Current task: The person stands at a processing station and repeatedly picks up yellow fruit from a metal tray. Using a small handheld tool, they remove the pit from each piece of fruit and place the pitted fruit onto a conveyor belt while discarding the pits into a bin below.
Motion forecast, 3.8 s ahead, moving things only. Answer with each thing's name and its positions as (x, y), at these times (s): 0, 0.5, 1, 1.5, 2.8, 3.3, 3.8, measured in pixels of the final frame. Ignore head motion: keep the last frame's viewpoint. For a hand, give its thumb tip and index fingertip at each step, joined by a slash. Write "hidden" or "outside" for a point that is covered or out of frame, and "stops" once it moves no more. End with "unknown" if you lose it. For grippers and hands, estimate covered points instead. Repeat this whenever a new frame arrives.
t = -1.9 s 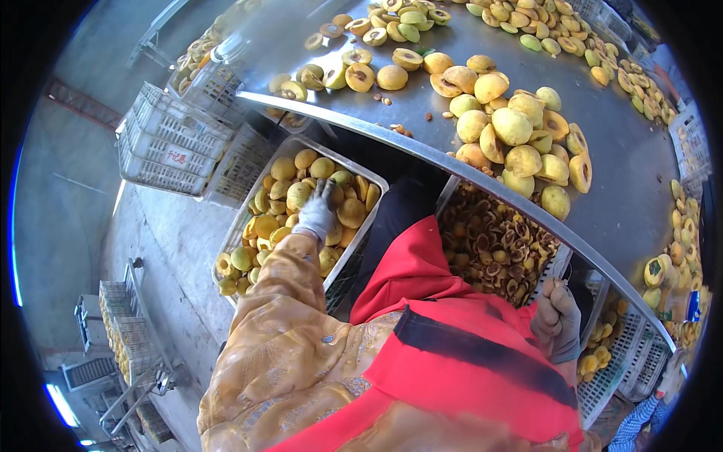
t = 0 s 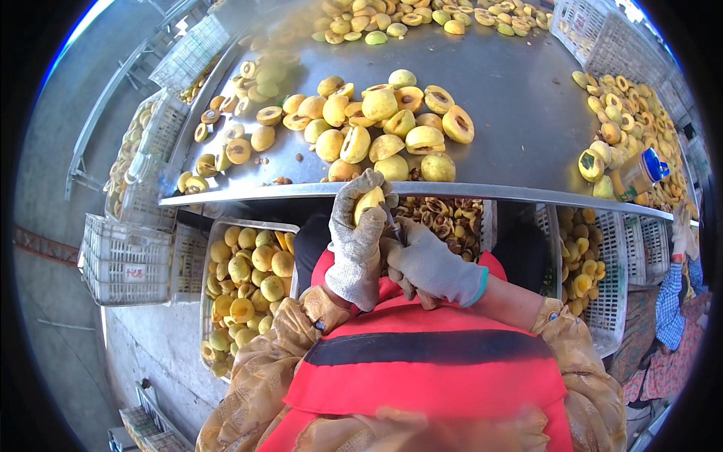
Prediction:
small metal pitting knife: (392, 224) (409, 246) (453, 235) (459, 226) (445, 172) (418, 205) (401, 220)
yellow peach half: (369, 206) (404, 211) (291, 221) hidden hidden hidden hidden
pale yellow peach half: (355, 145) (355, 145) (355, 145) (355, 145) (405, 185) (390, 205) (377, 203)
left hand: (373, 209)/(372, 178) (403, 186)/(417, 190) (262, 207)/(281, 199) (236, 242)/(227, 232) (406, 203)/(391, 151) (370, 204)/(391, 170) (370, 200)/(375, 175)
right hand: (385, 247)/(377, 235) (403, 269)/(415, 280) (447, 251)/(455, 257) (450, 241)/(457, 246) (422, 194)/(426, 199) (417, 222)/(425, 204) (391, 244)/(393, 237)

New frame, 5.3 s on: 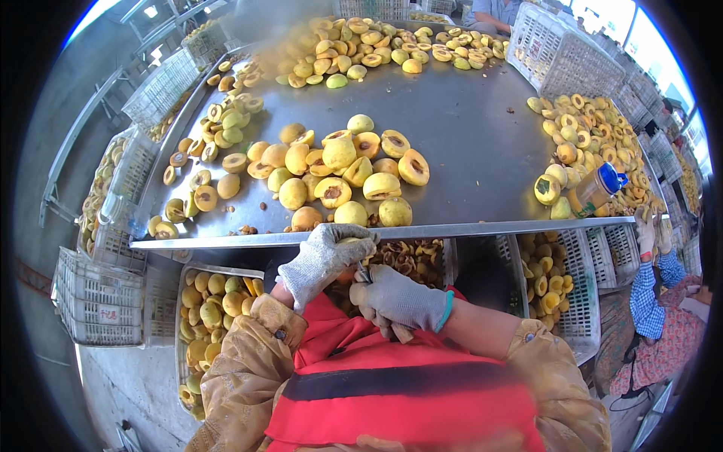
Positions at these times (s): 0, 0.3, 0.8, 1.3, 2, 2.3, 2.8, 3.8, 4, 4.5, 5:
small metal pitting knife: (364, 272) (367, 274) (360, 272) (361, 291) (359, 287) (369, 281) (369, 293) (369, 293) (380, 277) hidden hidden
pale yellow peach half: (351, 247) (353, 241) (351, 246) (366, 254) (378, 252) (388, 249) (388, 260) (376, 262) (334, 249) (211, 380) hidden
left hand: (370, 246)/(372, 239) (369, 244)/(357, 221) (360, 249)/(360, 228) (372, 268)/(369, 248) (345, 241)/(365, 235) (354, 234)/(377, 233) (369, 248)/(384, 248) (354, 240)/(370, 246) (297, 228)/(321, 225) (207, 378)/(198, 372) (225, 402)/(210, 402)
right hand: (354, 296)/(368, 306) (355, 290)/(358, 287) (348, 297)/(367, 304) (352, 314)/(372, 317) (361, 302)/(382, 306) (368, 303)/(385, 305) (369, 311)/(383, 311) (370, 304)/(376, 299) (383, 303)/(396, 304) (375, 275)/(387, 278) (350, 281)/(362, 285)

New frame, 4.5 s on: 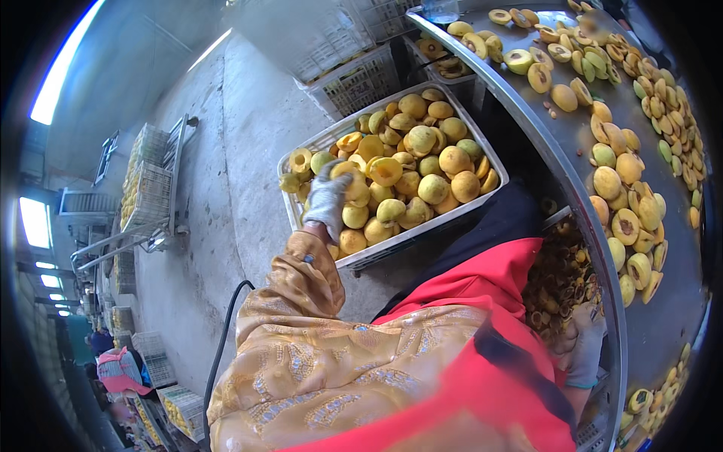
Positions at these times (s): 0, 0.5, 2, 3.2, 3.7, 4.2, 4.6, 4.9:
small metal pitting knife: hidden hidden hidden (611, 340) (619, 295) (609, 308) (591, 296) (595, 303)
golden yellow peach half: (607, 182) (607, 182) (607, 182) (619, 183) (604, 252) (598, 255) (595, 260) (597, 287)
left hand: (352, 175)/(348, 161) (320, 199)/(307, 184) (341, 131)/(339, 127) (627, 173)/(628, 165) (612, 221)/(620, 237) (600, 277)/(613, 234) (595, 285)/(616, 241) (601, 325)/(623, 278)
right hand: (582, 307)/(583, 319) (572, 288)/(575, 302) (566, 298)/(566, 306) (600, 340)/(594, 345) (607, 300)/(602, 301) (595, 310)/(595, 315) (583, 303)/(589, 303) (583, 311)/(574, 306)

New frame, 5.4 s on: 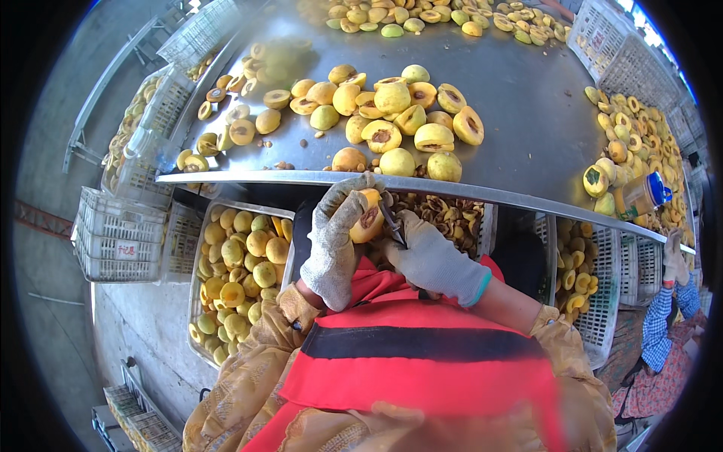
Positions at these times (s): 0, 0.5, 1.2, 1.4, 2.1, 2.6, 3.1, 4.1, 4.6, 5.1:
small metal pitting knife: (391, 223) (386, 224) (389, 242) (400, 236) (413, 234) hidden hidden hidden hidden (463, 210)
golden yellow peach half: (367, 216) (361, 211) (380, 229) (385, 220) (410, 203) (273, 262) hidden hidden hidden hidden
orange peach half: (349, 160) (349, 160) (349, 160) (349, 160) (349, 160) (349, 160) (349, 160) (361, 157) (378, 159) (412, 169)
left hand: (357, 197)/(371, 179) (376, 194)/(380, 182) (396, 206)/(403, 205) (389, 193)/(402, 192) (390, 179)/(408, 173) (236, 259)/(258, 247) (187, 303)/(176, 307) (373, 164)/(347, 145) (390, 167)/(383, 157) (382, 149)/(419, 144)
right hand: (383, 243)/(386, 234) (372, 255)/(375, 254) (392, 262)/(401, 269) (395, 257)/(405, 261) (412, 251)/(414, 258) (457, 227)/(444, 240) (449, 228)/(443, 241) (454, 246)/(451, 257) (457, 242)/(454, 254) (450, 229)/(448, 230)

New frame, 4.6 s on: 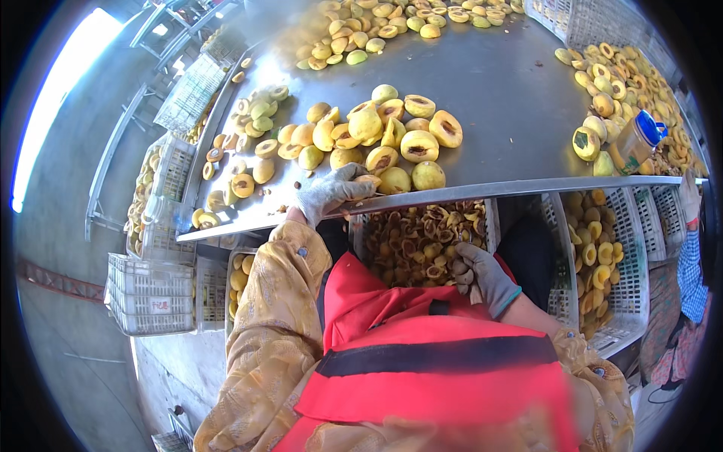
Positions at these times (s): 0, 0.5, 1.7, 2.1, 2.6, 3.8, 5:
small metal pitting knife: hidden (443, 213) (398, 233) (403, 247) (415, 245) hidden hidden
orange peach half: (364, 184) (384, 187) (396, 214) (411, 225) (368, 213) (268, 330) hidden
left hand: (375, 189)/(370, 180) (351, 176)/(388, 162) (382, 198)/(400, 191) (411, 203)/(424, 209) (332, 193)/(372, 185) (265, 330)/(245, 319) (303, 325)/(279, 312)
right hand: (459, 245)/(459, 257) (433, 235)/(435, 236) (386, 262)/(401, 284) (399, 273)/(411, 281) (425, 271)/(433, 279) (463, 232)/(463, 241) (455, 248)/(460, 254)

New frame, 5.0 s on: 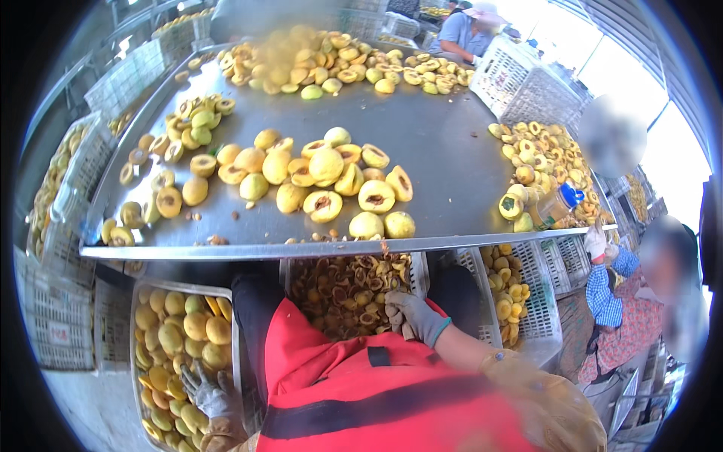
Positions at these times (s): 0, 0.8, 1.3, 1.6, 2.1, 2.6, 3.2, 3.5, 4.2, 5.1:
small metal pitting knife: hidden hidden (416, 262) (386, 278) (356, 292) (349, 306) (364, 308) (367, 315) (379, 330) (379, 302)
yellow peach half with ragged centre: (323, 206) (316, 198) (371, 276) (332, 283) (338, 289) (338, 295) (340, 294) (348, 285) (360, 309) (358, 274)
left hand: (221, 375)/(192, 360) (320, 218)/(316, 188) (356, 265)/(353, 240) (312, 282)/(325, 251) (341, 308)/(322, 257) (339, 285)/(333, 264) (353, 287)/(349, 266) (364, 284)/(351, 259) (376, 301)/(379, 291) (361, 270)/(358, 252)
right hand: (387, 296)/(391, 301) (392, 292)/(387, 305) (405, 274)/(397, 288) (377, 300)/(375, 305) (354, 317)/(355, 299) (345, 328)/(350, 317) (359, 335)/(357, 338) (358, 329)/(361, 331) (379, 352)/(392, 350) (370, 318)/(376, 322)

